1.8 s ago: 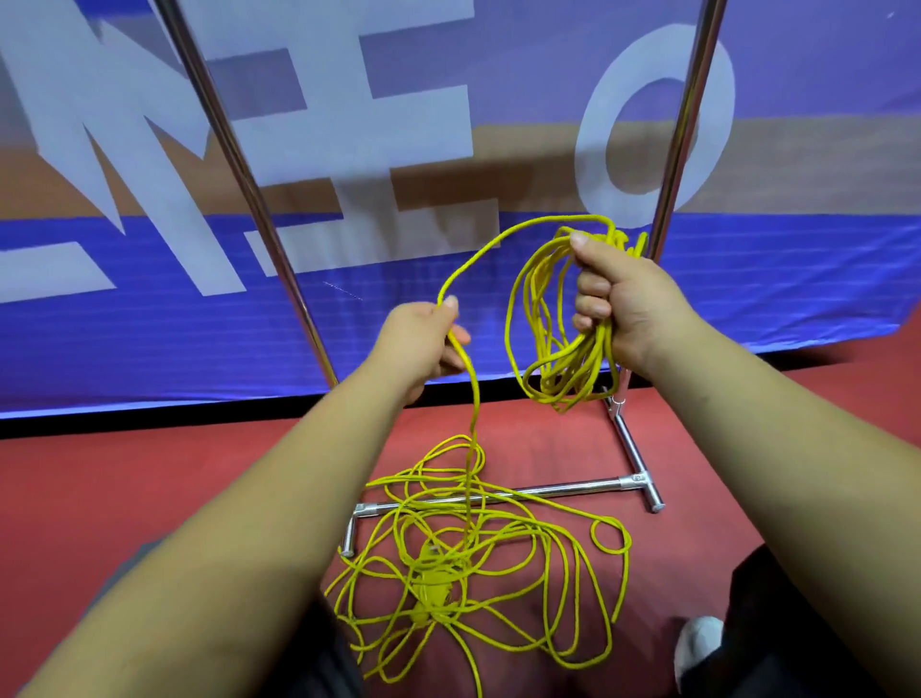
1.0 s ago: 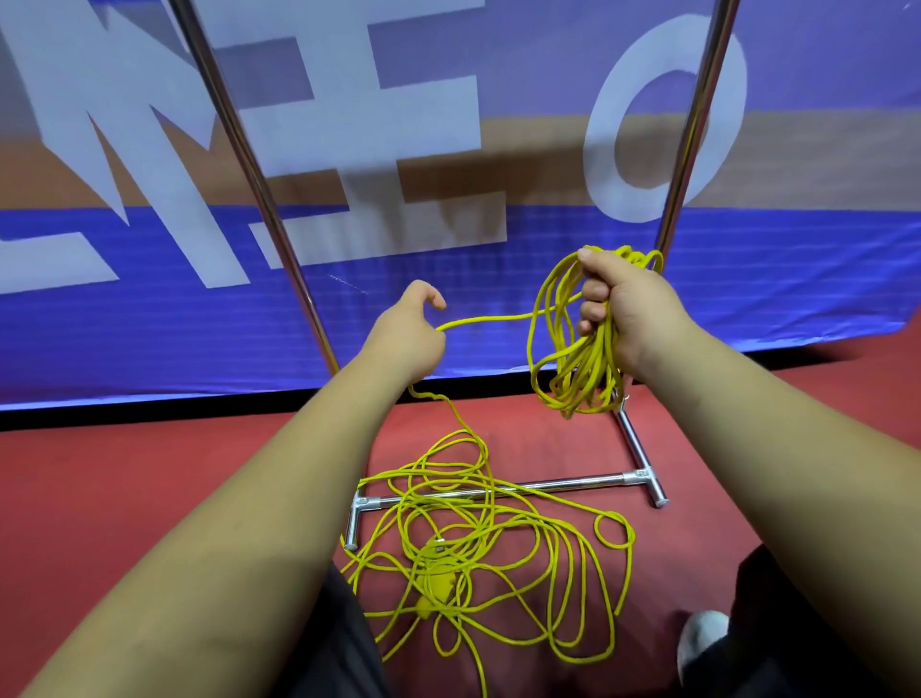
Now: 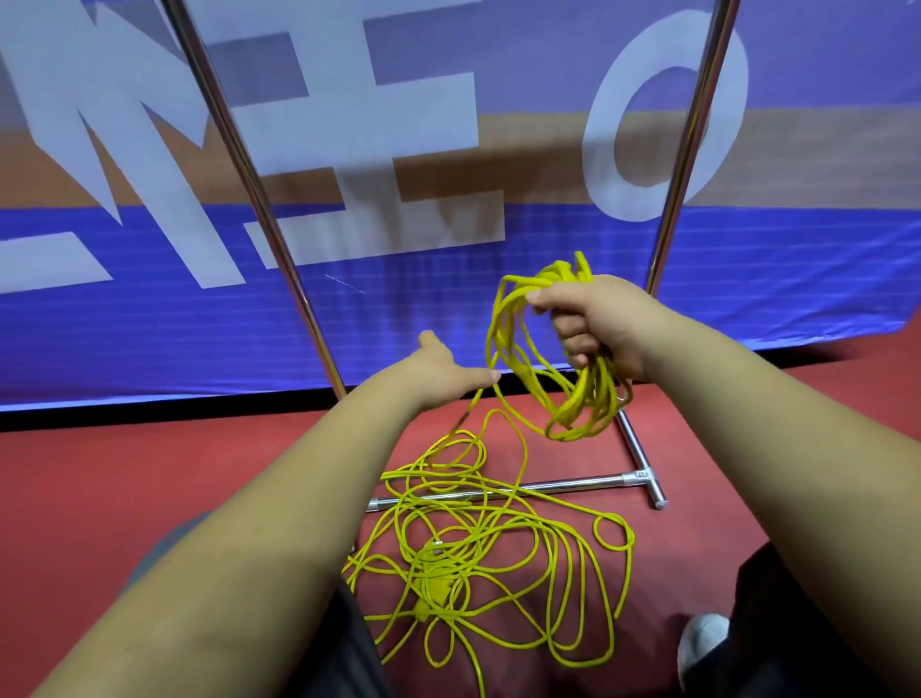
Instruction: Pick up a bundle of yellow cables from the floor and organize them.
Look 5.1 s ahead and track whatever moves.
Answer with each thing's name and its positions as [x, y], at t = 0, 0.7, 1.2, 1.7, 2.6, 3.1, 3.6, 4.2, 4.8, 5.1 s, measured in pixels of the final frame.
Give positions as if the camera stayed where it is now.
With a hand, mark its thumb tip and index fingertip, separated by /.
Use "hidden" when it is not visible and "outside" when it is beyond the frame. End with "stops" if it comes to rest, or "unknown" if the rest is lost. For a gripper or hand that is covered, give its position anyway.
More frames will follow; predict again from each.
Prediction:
long yellow power cable: [555, 351] [545, 379] [544, 358] [551, 308] [572, 256] [609, 262] [585, 284] [529, 339] [512, 339] [503, 372]
left hand: [497, 377]/[430, 336] [511, 356]/[506, 333] [518, 338]/[506, 301] [504, 445]/[494, 406] [529, 431]/[529, 380] [532, 396]/[536, 368] [537, 314]/[517, 312] outside/[457, 49] [419, 124]/[462, 160] [469, 253]/[488, 262]
right hand: [529, 297]/[543, 309] [527, 355]/[544, 358] [553, 334]/[551, 329] [583, 279]/[584, 268] [622, 233]/[629, 218] [640, 241]/[636, 230] [609, 261]/[600, 250] [542, 302]/[544, 298] [510, 291]/[515, 292] [501, 308]/[495, 310]

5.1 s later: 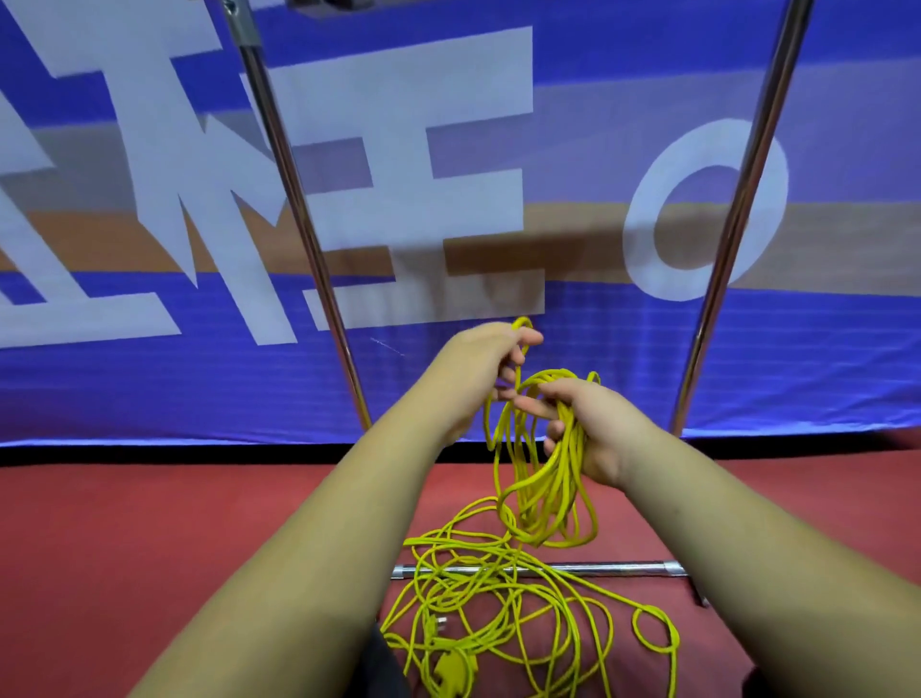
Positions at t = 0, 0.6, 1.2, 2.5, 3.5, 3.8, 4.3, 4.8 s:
long yellow power cable: [544, 458] [551, 446] [568, 451] [588, 403] [629, 404] [584, 446] [565, 469] [581, 475]
left hand: [515, 341]/[532, 348] [502, 412]/[491, 419] [517, 440]/[514, 443] [524, 521]/[531, 504] [529, 313]/[544, 323] [504, 336]/[517, 339] [512, 385]/[503, 431] [495, 437]/[495, 439]
right hand: [542, 390]/[537, 392] [541, 383]/[537, 387] [559, 391]/[570, 413] [624, 329]/[625, 342] [593, 367]/[591, 382] [555, 409]/[545, 410] [530, 414]/[531, 429] [547, 418]/[549, 429]

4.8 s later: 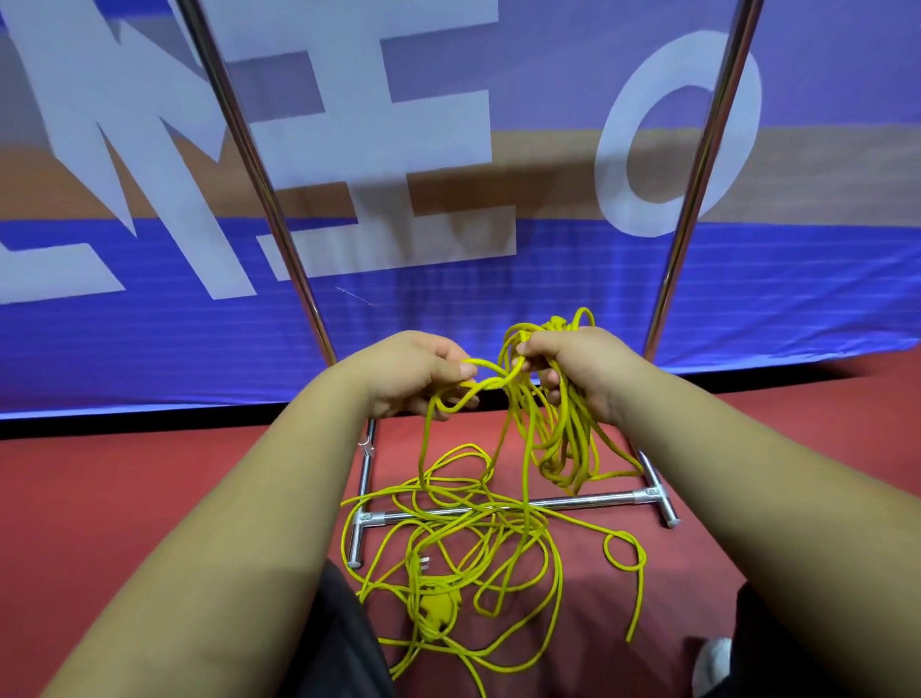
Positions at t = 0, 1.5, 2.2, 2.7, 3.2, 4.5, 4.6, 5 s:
long yellow power cable: [555, 406] [595, 426] [515, 395] [532, 399] [551, 368] [609, 344] [604, 347] [591, 366]
left hand: [469, 374]/[469, 376] [454, 285]/[459, 271] [410, 340]/[425, 337] [402, 329]/[400, 352] [409, 329]/[412, 338] [521, 276]/[524, 280] [517, 283]/[522, 289] [451, 367]/[449, 337]
right hand: [521, 352]/[523, 362] [552, 370]/[562, 374] [519, 337]/[514, 354] [522, 327]/[535, 339] [548, 309]/[562, 313] [613, 260]/[618, 279] [600, 268]/[604, 288] [581, 289]/[584, 301]

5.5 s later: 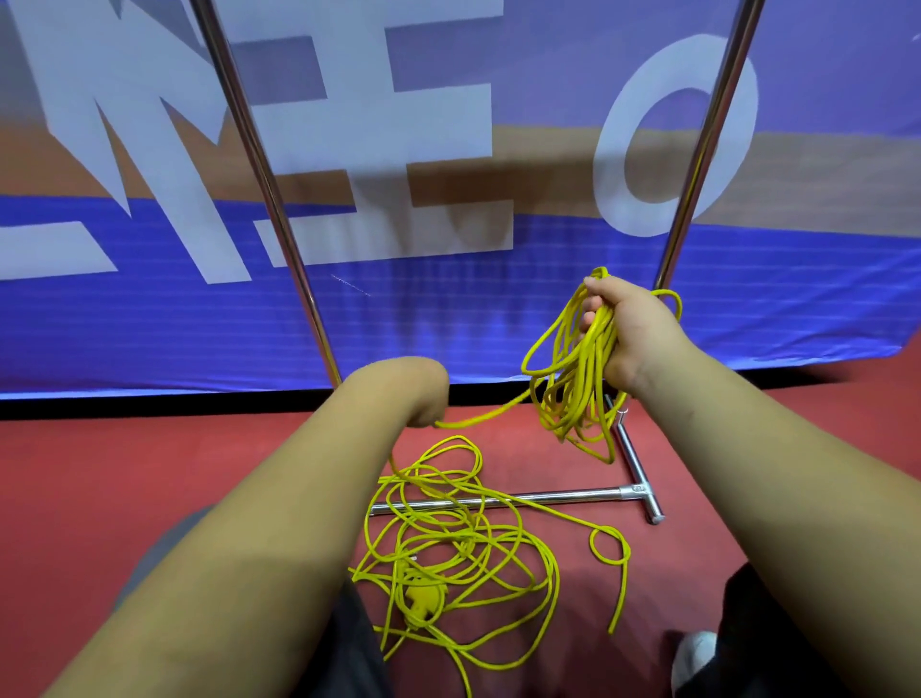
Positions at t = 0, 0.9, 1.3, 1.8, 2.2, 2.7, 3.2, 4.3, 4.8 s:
long yellow power cable: [576, 367] [547, 406] [549, 393] [551, 409] [555, 381] [561, 366] [544, 364] [573, 363] [572, 386]
left hand: [415, 405]/[427, 423] [510, 375]/[496, 383] [488, 367]/[492, 362] [514, 333]/[523, 322] [482, 434]/[470, 410] [450, 325]/[452, 333] [461, 275]/[482, 271] [458, 337]/[462, 347] [462, 271]/[474, 279]
right hand: [585, 284]/[593, 293] [522, 322]/[528, 329] [528, 293]/[534, 320] [517, 311]/[513, 337] [533, 322]/[543, 320] [540, 290]/[557, 308] [539, 282]/[548, 305] [558, 285]/[572, 292] [541, 327]/[537, 333]

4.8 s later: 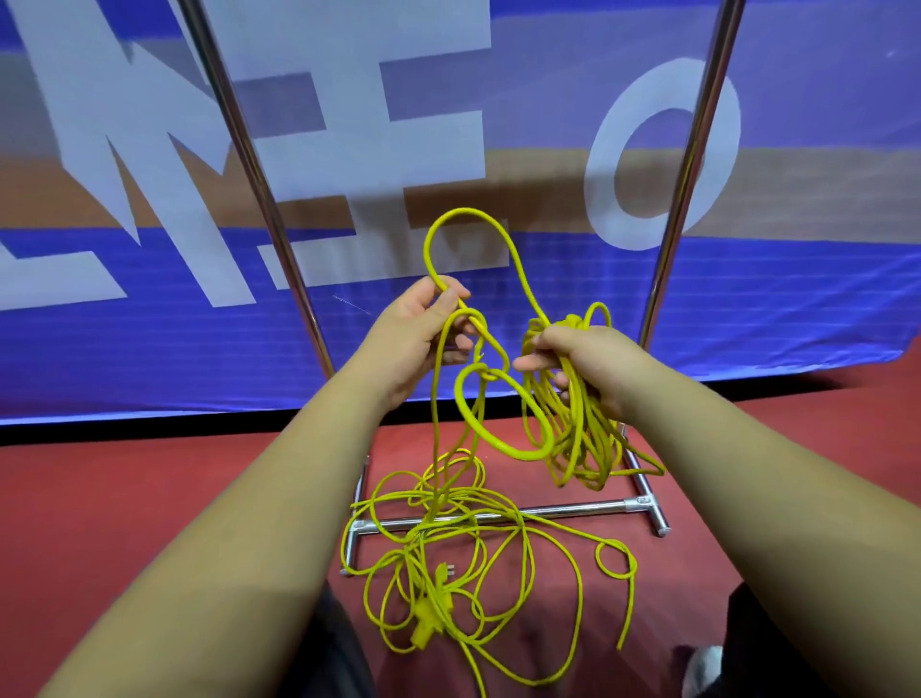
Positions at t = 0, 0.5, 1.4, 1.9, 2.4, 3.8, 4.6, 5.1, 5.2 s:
long yellow power cable: [567, 400] [531, 421] [541, 413] [541, 412] [551, 412] [596, 430] [584, 431] [534, 419] [535, 418]
left hand: [456, 292]/[468, 299] [448, 319]/[461, 325] [485, 343]/[451, 336] [454, 347]/[464, 352] [475, 331]/[470, 344] [443, 327]/[453, 318] [511, 328]/[510, 334] [431, 333]/[445, 331] [441, 334]/[465, 336]
right hand: [536, 343]/[531, 349] [497, 375]/[488, 382] [508, 311]/[494, 359] [500, 314]/[497, 369] [501, 352]/[506, 365] [586, 325]/[586, 350] [564, 346]/[570, 353] [517, 351]/[507, 357] [514, 354]/[504, 359]

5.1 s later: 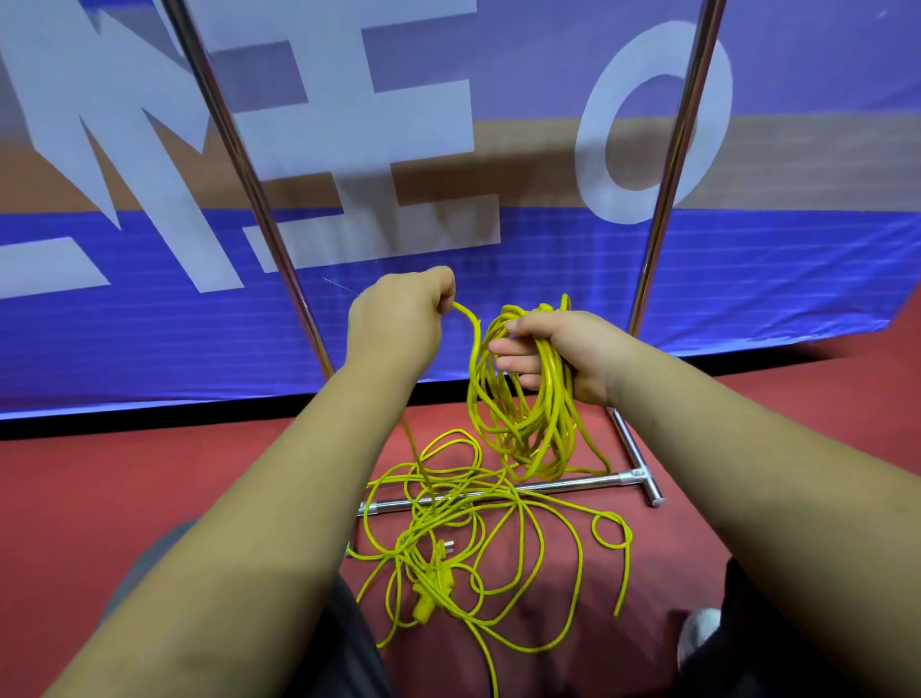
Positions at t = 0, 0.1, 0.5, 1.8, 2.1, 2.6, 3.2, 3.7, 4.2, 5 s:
long yellow power cable: [530, 391] [531, 391] [525, 389] [540, 393] [537, 401] [536, 389] [541, 382] [536, 386] [523, 400] [551, 377]
left hand: [424, 308]/[437, 305] [433, 309]/[458, 311] [433, 322]/[473, 310] [453, 362]/[464, 345] [472, 366]/[477, 369] [477, 434]/[478, 441] [404, 302]/[441, 285] [452, 309]/[480, 283] [462, 327]/[450, 310] [540, 409]/[505, 420]
right hand: [511, 325]/[501, 331] [508, 327]/[498, 333] [506, 314]/[498, 324] [500, 299]/[514, 320] [499, 309]/[511, 329] [510, 313]/[518, 320] [528, 297]/[518, 315] [508, 320]/[499, 330] [496, 309]/[503, 316] [539, 280]/[522, 307]

